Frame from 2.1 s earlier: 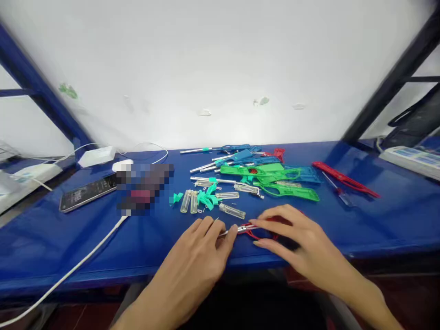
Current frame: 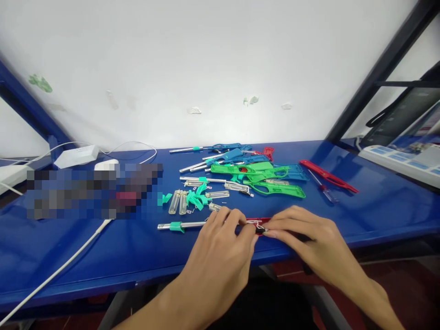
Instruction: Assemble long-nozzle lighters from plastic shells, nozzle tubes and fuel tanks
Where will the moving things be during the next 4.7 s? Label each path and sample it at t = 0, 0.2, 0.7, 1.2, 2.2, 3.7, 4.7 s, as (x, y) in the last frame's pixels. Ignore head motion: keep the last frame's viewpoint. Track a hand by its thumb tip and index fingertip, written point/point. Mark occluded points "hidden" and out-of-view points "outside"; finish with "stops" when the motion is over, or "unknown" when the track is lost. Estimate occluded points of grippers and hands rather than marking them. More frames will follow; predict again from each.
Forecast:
left hand: (250, 234)/(255, 237) (252, 229)/(256, 232) (248, 228)/(255, 232) (248, 225)/(255, 235) (211, 224)/(221, 217) (216, 239)/(228, 224) (182, 199)/(196, 192)
right hand: (270, 228)/(265, 231) (270, 228)/(266, 233) (270, 229)/(264, 231) (275, 232)/(261, 228) (273, 235)/(263, 218) (239, 195)/(245, 201) (212, 191)/(215, 191)

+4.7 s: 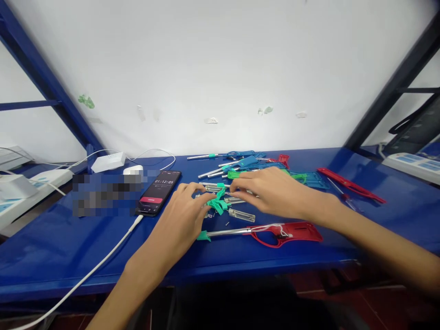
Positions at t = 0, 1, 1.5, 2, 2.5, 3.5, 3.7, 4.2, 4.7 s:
red lighter shell with metal nozzle tube: (272, 231) (276, 232) (276, 233) (277, 233) (279, 233) (277, 233) (279, 234) (282, 234) (282, 235)
mint green plastic trigger: hidden (267, 226) (265, 222) (267, 228) (270, 234) (273, 211) (275, 217) (277, 231) (276, 232)
left hand: (204, 202)/(216, 196) (264, 230)/(275, 227) (263, 227)/(271, 224) (266, 226)/(270, 223) (266, 230)/(281, 226) (272, 208)/(281, 191) (273, 213)/(274, 213) (273, 226)/(271, 231) (269, 223)/(267, 233)
right hand: (233, 195)/(235, 195) (281, 233)/(279, 235) (284, 221)/(284, 229) (287, 223)/(284, 225) (288, 223)/(284, 227) (289, 224)/(284, 228) (289, 224)/(285, 229) (290, 223)/(285, 230) (292, 225)/(287, 229)

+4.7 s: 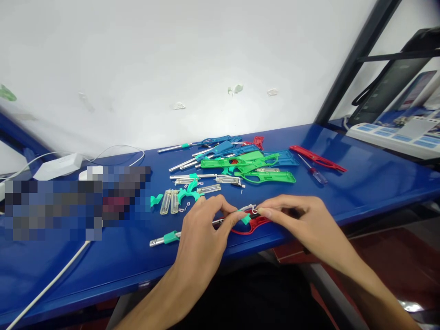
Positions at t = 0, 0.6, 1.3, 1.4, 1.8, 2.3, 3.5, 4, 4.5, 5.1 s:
red lighter shell with metal nozzle tube: (251, 220) (253, 220) (252, 219) (251, 218) (252, 218) (251, 218) (242, 219) (242, 219) (244, 218) (247, 218)
left hand: (238, 210)/(237, 220) (238, 223)/(236, 227) (240, 220)/(240, 228) (238, 221)/(240, 229) (234, 221)/(241, 222) (230, 220)/(242, 216) (222, 216)/(228, 220) (223, 215)/(227, 221) (222, 213)/(229, 219) (230, 215)/(232, 219)
right hand: (259, 209)/(257, 213) (261, 210)/(260, 215) (258, 217)/(260, 217) (257, 218)/(261, 218) (261, 213)/(256, 202) (260, 214)/(261, 217) (242, 225)/(231, 218) (249, 227)/(244, 225) (253, 225)/(250, 221) (254, 225)/(248, 218)

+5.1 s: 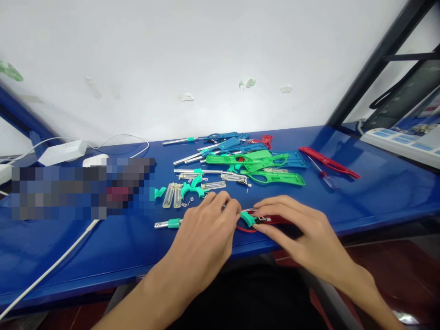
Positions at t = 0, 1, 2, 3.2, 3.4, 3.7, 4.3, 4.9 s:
left hand: (235, 214)/(237, 218) (229, 211)/(237, 217) (233, 207)/(238, 215) (241, 210)/(241, 214) (241, 207)/(241, 214) (242, 206)/(240, 213) (239, 210)/(240, 216) (243, 209)/(241, 216)
right hand: (259, 226)/(254, 218) (260, 226)/(253, 219) (260, 220)/(255, 216) (276, 220)/(273, 218) (271, 220)/(270, 221) stops

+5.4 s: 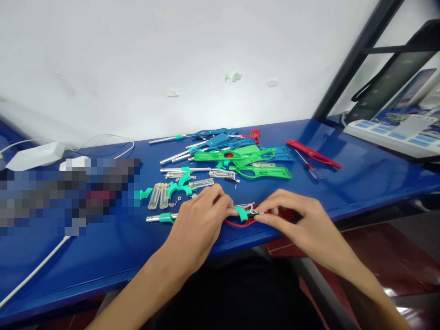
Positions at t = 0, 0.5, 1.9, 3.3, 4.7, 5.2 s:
left hand: (234, 205)/(230, 211) (229, 206)/(229, 210) (224, 206)/(231, 210) (221, 207)/(232, 213) (235, 215)/(237, 222) (239, 216)/(240, 218)
right hand: (256, 214)/(256, 217) (255, 213)/(257, 214) (265, 208)/(254, 214) (267, 207)/(252, 209) (267, 218)/(252, 212) (271, 206)/(263, 192)

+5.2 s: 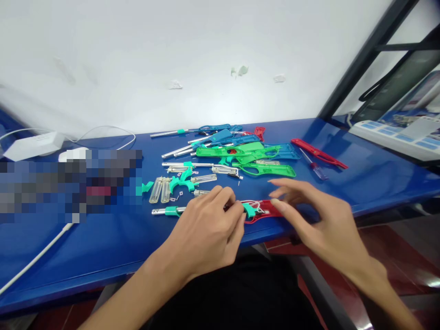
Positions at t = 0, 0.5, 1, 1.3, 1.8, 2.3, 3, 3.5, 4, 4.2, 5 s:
red lighter shell with metal nozzle tube: (256, 209) (253, 211) (244, 211) (228, 216) (218, 217) stops
mint green plastic trigger: (250, 211) (249, 211) (241, 211) (239, 212) (239, 212) (239, 212) (239, 212) (239, 212) hidden hidden hidden
clear fuel tank: (202, 192) (202, 192) (202, 192) (202, 192) (202, 192) (202, 192) (202, 192) (202, 193) (219, 211) (217, 227) (218, 218)
left hand: (242, 213)/(242, 215) (241, 215)/(243, 213) (227, 228)/(235, 207) (151, 220)/(160, 219) (155, 211)/(164, 217) (178, 193)/(178, 198) (173, 182)/(171, 189) (168, 191)/(177, 191) (185, 204)/(193, 207) (190, 208)/(201, 210) (194, 215)/(200, 220)
right hand: (275, 204)/(268, 189) (261, 197)/(260, 204) (273, 208)/(264, 205) (275, 191)/(270, 190) (201, 198)/(207, 191) (263, 167)/(263, 170) (243, 186)/(239, 185) (206, 192)/(215, 193) (227, 221)/(221, 213) (222, 233)/(217, 225) (228, 221)/(218, 214)

